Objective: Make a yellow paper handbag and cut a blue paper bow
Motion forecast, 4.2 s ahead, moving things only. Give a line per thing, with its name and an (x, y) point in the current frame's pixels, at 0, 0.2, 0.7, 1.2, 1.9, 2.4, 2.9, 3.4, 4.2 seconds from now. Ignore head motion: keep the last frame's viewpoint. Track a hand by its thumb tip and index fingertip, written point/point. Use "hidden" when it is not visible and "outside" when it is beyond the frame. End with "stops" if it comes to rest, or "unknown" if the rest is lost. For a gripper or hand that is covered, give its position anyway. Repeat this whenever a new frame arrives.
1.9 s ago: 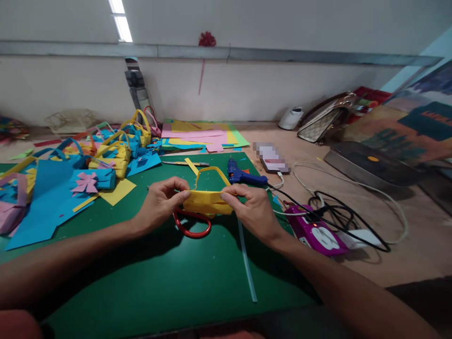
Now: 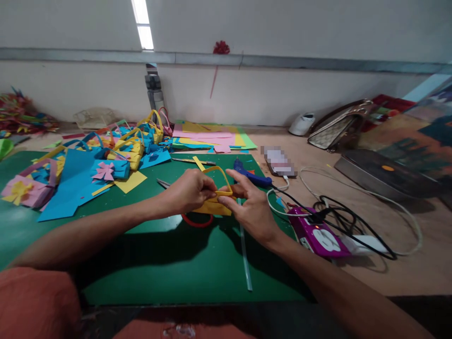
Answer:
yellow paper handbag: (214, 202) (214, 199) (213, 199) (216, 198) (218, 198) (217, 196) (217, 196) (221, 191) (219, 189)
left hand: (212, 193)/(216, 199) (212, 190)/(214, 198) (200, 197)/(207, 202) (201, 194)/(207, 202) (202, 195)/(207, 204) (200, 193)/(205, 200) (206, 197)/(211, 203) (208, 190)/(212, 196) (205, 185)/(208, 193)
right hand: (219, 196)/(222, 171) (225, 192)/(225, 175) (226, 194)/(226, 201) (232, 195)/(228, 206) (235, 199)/(229, 207) (237, 196)/(229, 204) (227, 196)/(222, 198) (240, 193)/(234, 198) (241, 193)/(235, 197)

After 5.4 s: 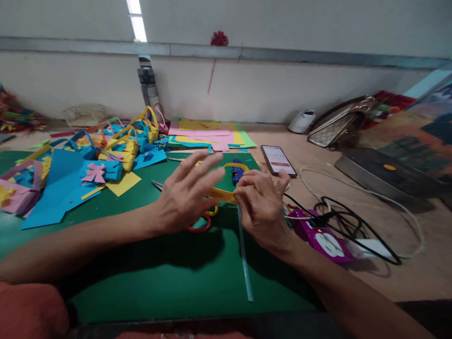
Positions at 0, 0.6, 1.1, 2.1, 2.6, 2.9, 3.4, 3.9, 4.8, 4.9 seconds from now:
yellow paper handbag: (222, 195) (224, 201) (219, 205) (207, 203) (205, 201) (205, 201) (205, 199) (206, 185) (210, 184) (211, 183)
left hand: (218, 198)/(224, 177) (217, 198)/(219, 204) (212, 201)/(213, 209) (201, 194)/(201, 205) (199, 196)/(200, 208) (201, 199)/(199, 209) (194, 194)/(197, 201) (187, 177)/(190, 180) (212, 177)/(213, 186) (213, 177)/(214, 186)
right hand: (239, 190)/(236, 198) (234, 193)/(231, 200) (228, 198)/(223, 206) (212, 188)/(211, 197) (217, 192)/(206, 197) (215, 194)/(207, 201) (218, 187)/(214, 197) (229, 177)/(225, 187) (232, 176)/(229, 176) (233, 176)/(230, 177)

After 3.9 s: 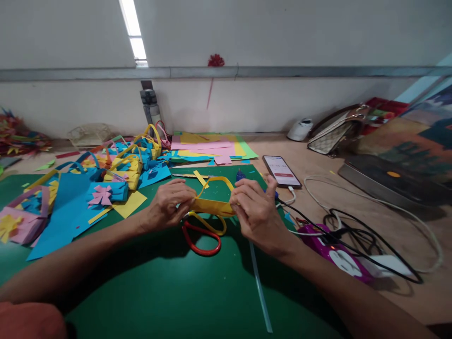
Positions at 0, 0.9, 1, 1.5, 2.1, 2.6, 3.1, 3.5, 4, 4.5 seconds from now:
yellow paper handbag: (213, 206) (217, 206) (218, 205) (219, 206) (218, 206) (219, 207) (219, 208) (220, 209) (223, 205) (218, 209)
left hand: (193, 199)/(196, 202) (219, 199)/(220, 207) (220, 200)/(221, 207) (221, 202)/(223, 208) (222, 206)/(226, 212) (222, 207)/(224, 213) (222, 208)/(221, 216) (222, 209)/(224, 215) (218, 194)/(219, 202) (223, 209)/(226, 216)
right hand: (235, 197)/(232, 207) (239, 199)/(236, 198) (240, 199)/(237, 199) (238, 205)/(227, 208) (233, 209)/(229, 216) (235, 212)/(229, 220) (242, 219)/(230, 225) (241, 216)/(231, 223) (248, 207)/(241, 218) (240, 215)/(231, 222)

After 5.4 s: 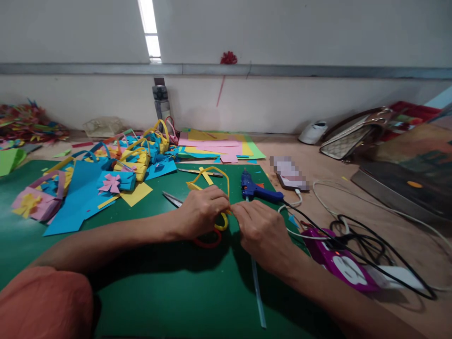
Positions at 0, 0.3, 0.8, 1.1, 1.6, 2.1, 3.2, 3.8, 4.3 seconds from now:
yellow paper handbag: (220, 204) (220, 205) (221, 205) (221, 203) (222, 204) (219, 202) (204, 194) stops
left hand: (220, 203)/(227, 213) (219, 205)/(227, 213) (217, 205)/(225, 212) (229, 203)/(230, 211) (229, 203)/(228, 209) (230, 213)/(231, 216) (224, 209)/(227, 214) (229, 219)/(222, 226) (235, 224)/(223, 228)
right hand: (245, 214)/(232, 219) (238, 212)/(234, 222) (243, 216)/(232, 220) (236, 209)/(233, 216) (238, 207)/(234, 212) (246, 218)/(234, 217) (242, 213)/(232, 215) (245, 216)/(235, 226) (240, 217)/(237, 229)

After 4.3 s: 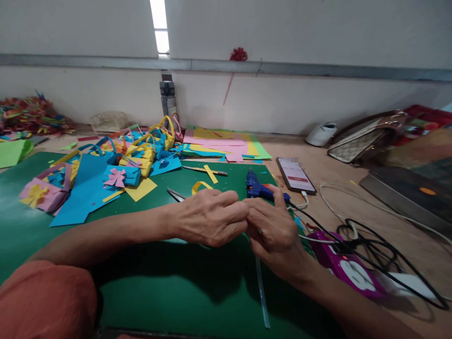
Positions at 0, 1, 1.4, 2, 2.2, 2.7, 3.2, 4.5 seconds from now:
yellow paper handbag: (208, 191) (231, 218) (233, 216) (223, 197) (221, 201) (217, 205) (218, 208) (219, 208)
left hand: (243, 223)/(230, 227) (239, 212)/(233, 213) (239, 209)/(238, 209) (197, 177)/(195, 182) (213, 207)/(214, 201) (210, 200)/(216, 196) (209, 202)/(217, 198) (212, 209)/(224, 205)
right hand: (248, 217)/(244, 229) (245, 212)/(241, 222) (244, 210)/(240, 219) (251, 194)/(252, 200) (247, 196)/(248, 204) (246, 192)/(242, 189) (252, 186)/(243, 178) (264, 178)/(242, 174)

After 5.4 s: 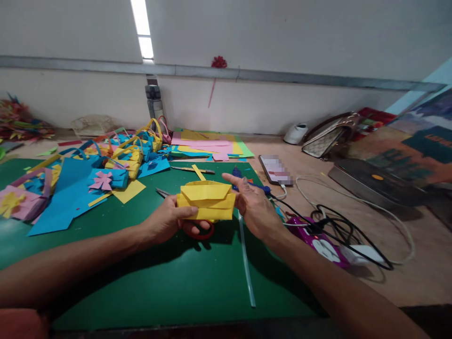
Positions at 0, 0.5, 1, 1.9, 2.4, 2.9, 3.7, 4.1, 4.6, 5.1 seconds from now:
yellow paper handbag: (206, 202) (207, 201) (208, 203) (212, 192) (205, 193) (203, 195) (203, 199) (202, 196) (205, 192) (214, 183)
left hand: (202, 209)/(210, 199) (202, 217)/(211, 200) (205, 219)/(211, 209) (211, 206)/(208, 198) (208, 204)/(206, 203) (211, 205)/(209, 205) (215, 209)/(213, 214) (212, 204)/(209, 208) (208, 201)/(212, 203) (194, 191)/(201, 214)
right hand: (239, 172)/(220, 172) (222, 194)/(219, 172) (224, 189)/(219, 184) (229, 191)/(230, 204) (225, 195)/(221, 199) (220, 200)/(221, 201) (225, 203)/(213, 192) (208, 209)/(210, 186) (214, 206)/(216, 201) (225, 193)/(229, 197)

